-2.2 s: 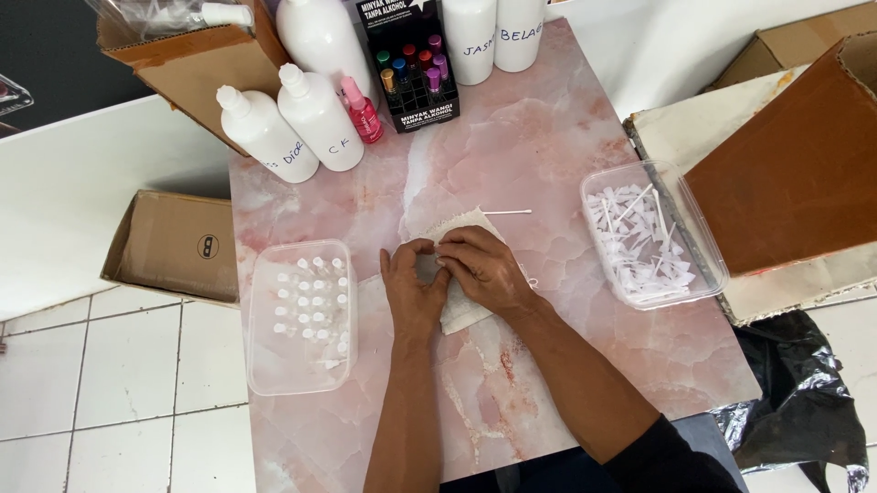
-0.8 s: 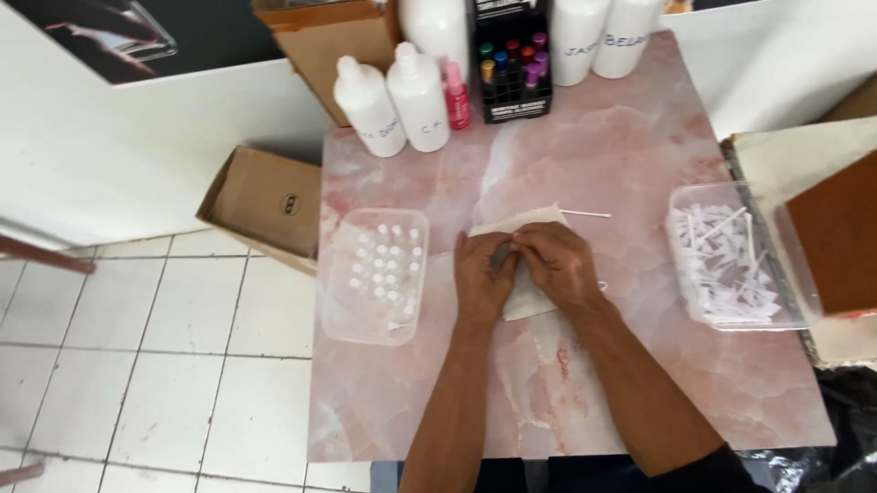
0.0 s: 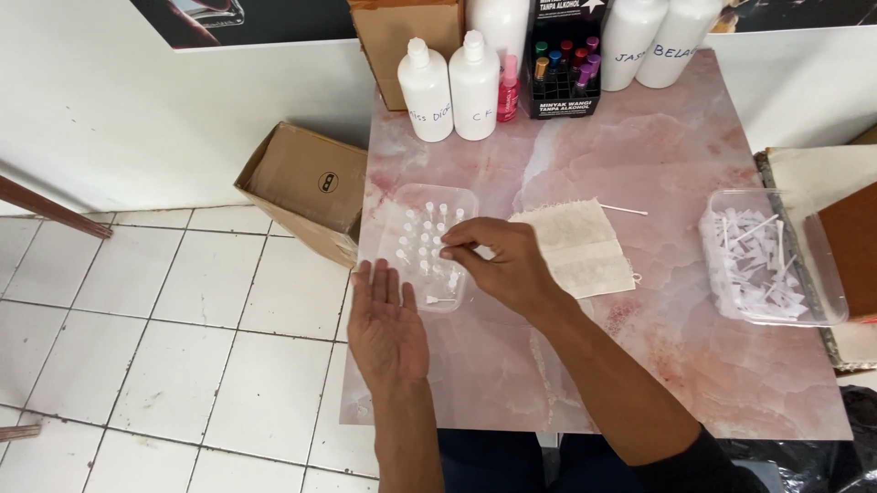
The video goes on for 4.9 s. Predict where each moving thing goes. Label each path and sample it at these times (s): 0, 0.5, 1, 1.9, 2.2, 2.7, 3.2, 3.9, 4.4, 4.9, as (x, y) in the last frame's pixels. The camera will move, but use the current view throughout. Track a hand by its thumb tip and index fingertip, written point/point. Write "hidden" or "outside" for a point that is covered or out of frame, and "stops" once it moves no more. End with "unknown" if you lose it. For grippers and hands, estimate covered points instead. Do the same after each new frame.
small vial with white cap: (444, 251) (402, 261) (402, 273) hidden hidden hidden hidden hidden hidden hidden
left hand: (353, 280)/(362, 260) (347, 260)/(362, 269) (373, 254)/(394, 264) (369, 269)/(379, 256) (478, 277)/(475, 241) outside outside outside outside outside
right hand: (443, 249)/(444, 244) (411, 264)/(401, 263) (413, 271)/(407, 268) (410, 252)/(406, 249) (521, 262)/(507, 258) outside outside outside outside outside

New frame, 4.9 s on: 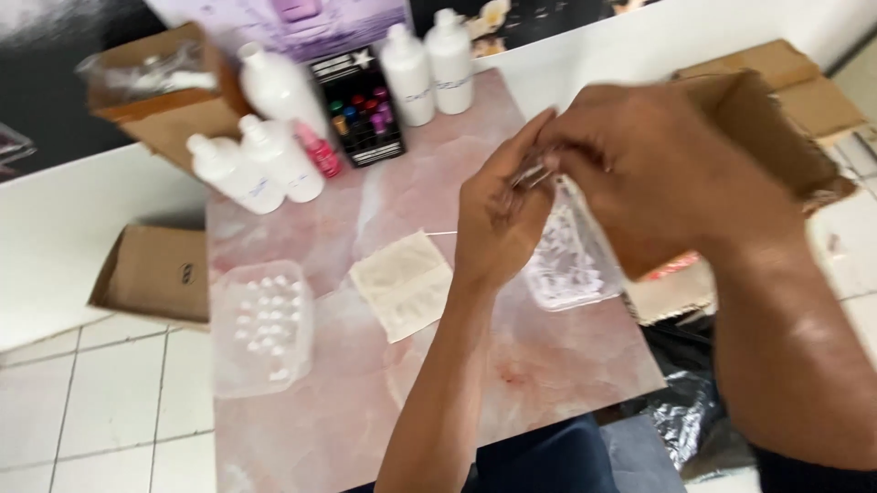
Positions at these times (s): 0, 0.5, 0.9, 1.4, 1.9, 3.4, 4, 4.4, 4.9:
small clear glass vial: (532, 175) (367, 275) (364, 282) (370, 278) (370, 281) (360, 267) (353, 263) (365, 270) hidden
cream cloth: (403, 285) (403, 285) (403, 285) (403, 285) (397, 295) (383, 296) (378, 282) stops
left hand: (547, 179)/(548, 116) (381, 279)/(370, 258) (374, 286)/(367, 267) (382, 282)/(371, 264) (382, 284)/(372, 265) (372, 269)/(361, 255) (361, 271)/(347, 249) (377, 270)/(364, 254) (363, 268)/(360, 252)
right hand: (557, 159)/(539, 166) (372, 265)/(362, 267) (444, 243)/(448, 241) (410, 266)/(416, 260) (403, 256)/(400, 261) (371, 275)/(363, 270) (375, 258)/(369, 262) (394, 253)/(378, 253) (374, 266)/(373, 267)

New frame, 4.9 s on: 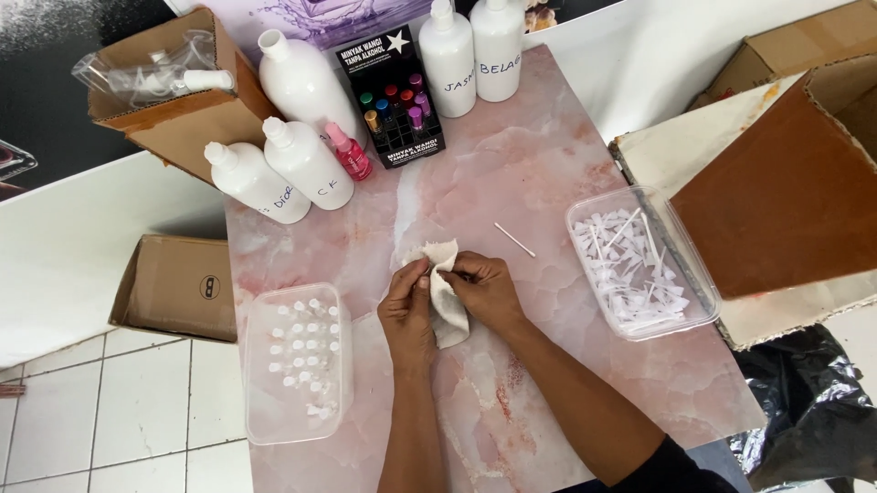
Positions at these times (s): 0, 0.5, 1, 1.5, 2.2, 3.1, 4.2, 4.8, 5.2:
cream cloth: (445, 290) (447, 286) (445, 295) (436, 290) (443, 291) (435, 393) (431, 316) (448, 310) (475, 302)
left hand: (427, 276)/(423, 258) (432, 279)/(434, 266) (428, 276)/(421, 265) (418, 274)/(413, 259) (420, 281)/(410, 259) (414, 295)/(413, 274) (438, 294)/(427, 278) (440, 297)/(437, 290) (449, 299)/(442, 295)
right hand: (438, 274)/(437, 275) (444, 270)/(437, 263) (440, 276)/(444, 271) (434, 284)/(430, 271) (444, 277)/(441, 284) (413, 322)/(422, 342) (449, 280)/(445, 277) (455, 274)/(448, 277) (469, 276)/(465, 278)

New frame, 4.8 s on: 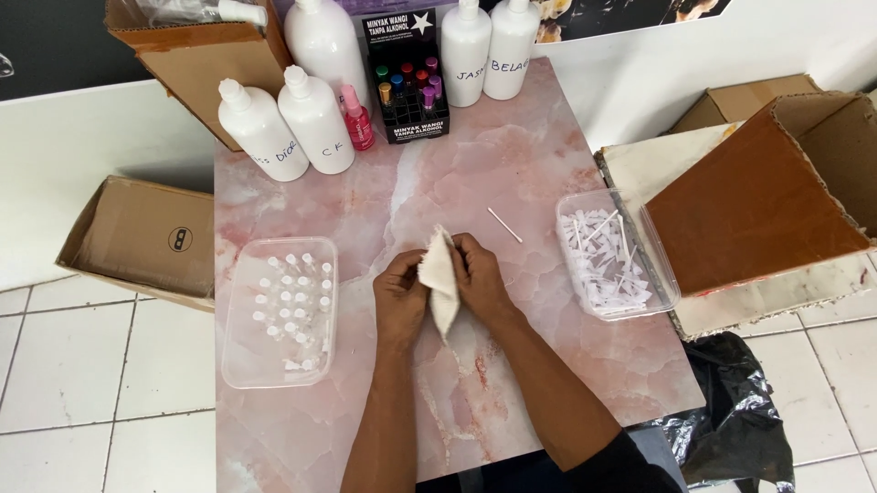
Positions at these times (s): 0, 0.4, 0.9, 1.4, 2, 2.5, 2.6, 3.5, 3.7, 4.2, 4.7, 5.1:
cream cloth: (440, 278) (460, 280) (458, 280) (445, 281) (444, 283) (441, 285) (442, 284) (437, 270) (441, 269) (450, 273) (445, 274) (441, 269)
left hand: (434, 265)/(433, 257) (444, 267)/(437, 262) (440, 264)/(432, 248) (422, 256)/(418, 239) (430, 260)/(426, 245) (423, 256)/(415, 245) (426, 259)/(419, 243) (438, 265)/(429, 244) (448, 266)/(434, 247) (442, 265)/(430, 250) (441, 266)/(435, 251) (439, 269)/(428, 243)
right hand: (449, 247)/(441, 250) (456, 255)/(451, 258) (446, 268)/(450, 256) (431, 285)/(433, 264) (431, 275)/(435, 266) (422, 283)/(431, 276) (427, 286)/(434, 277) (434, 265)/(431, 250) (440, 258)/(437, 249) (435, 263)/(435, 254) (441, 255)/(436, 249) (450, 250)/(452, 231)

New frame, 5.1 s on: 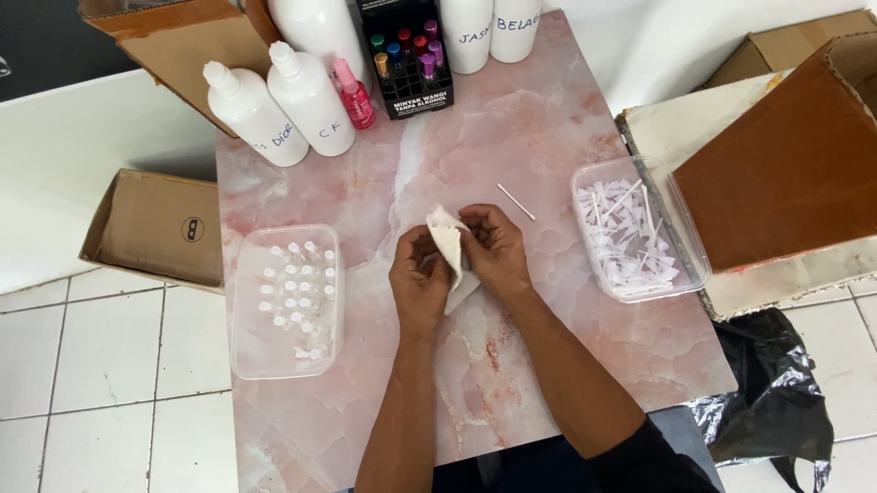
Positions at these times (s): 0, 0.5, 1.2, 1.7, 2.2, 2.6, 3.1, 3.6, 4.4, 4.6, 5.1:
cream cloth: (449, 253) (430, 265) (424, 276) (421, 270) (430, 263) stops
left hand: (447, 254)/(435, 226) (436, 247)/(424, 233) (424, 254)/(427, 255) (429, 258)/(426, 264) (420, 262)/(429, 271) (423, 245)/(434, 235) (428, 251)/(421, 251) (425, 248)/(424, 253) (428, 248)/(429, 245) (429, 249)/(424, 244) (419, 245)/(415, 234)
right hand: (458, 232)/(459, 213) (442, 249)/(432, 230) (434, 269)/(428, 247) (429, 275)/(427, 243) (442, 254)/(431, 244) (445, 255)/(433, 250) (437, 260)/(436, 237) (436, 262)/(431, 240) (444, 252)/(436, 261) (440, 255)/(429, 251) (437, 263)/(438, 244)

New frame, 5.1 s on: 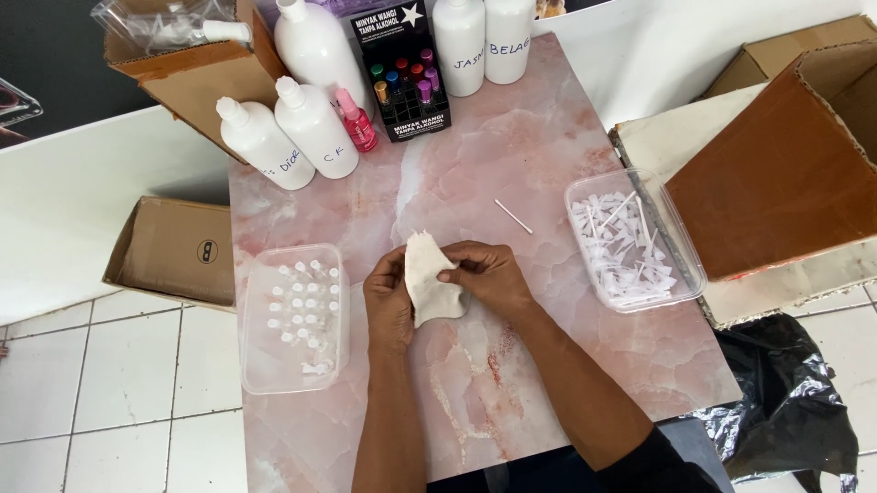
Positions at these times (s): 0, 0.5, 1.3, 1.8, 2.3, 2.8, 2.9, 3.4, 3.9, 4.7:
small clear glass vial: hidden hidden hidden hidden hidden hidden (406, 266) (390, 249) (405, 256) (430, 255)
cream cloth: (430, 279) (437, 275) (433, 269) (436, 282) (406, 270) (419, 264) (431, 268) (437, 258) (443, 252) (440, 245)
left hand: (418, 259)/(414, 249) (435, 262)/(428, 242) (430, 268)/(432, 257) (441, 272)/(433, 262) (431, 259)/(413, 243) (430, 263)/(416, 248) (424, 263)/(414, 250) (399, 254)/(384, 239) (417, 259)/(403, 242) (439, 262)/(428, 247)
right hand: (436, 276)/(435, 258) (436, 264)/(439, 252) (440, 261)/(442, 250) (446, 256)/(442, 251) (427, 295)/(419, 243) (428, 312)/(422, 237) (425, 314)/(418, 240) (465, 253)/(468, 223) (470, 244)/(474, 236) (456, 248)/(448, 246)

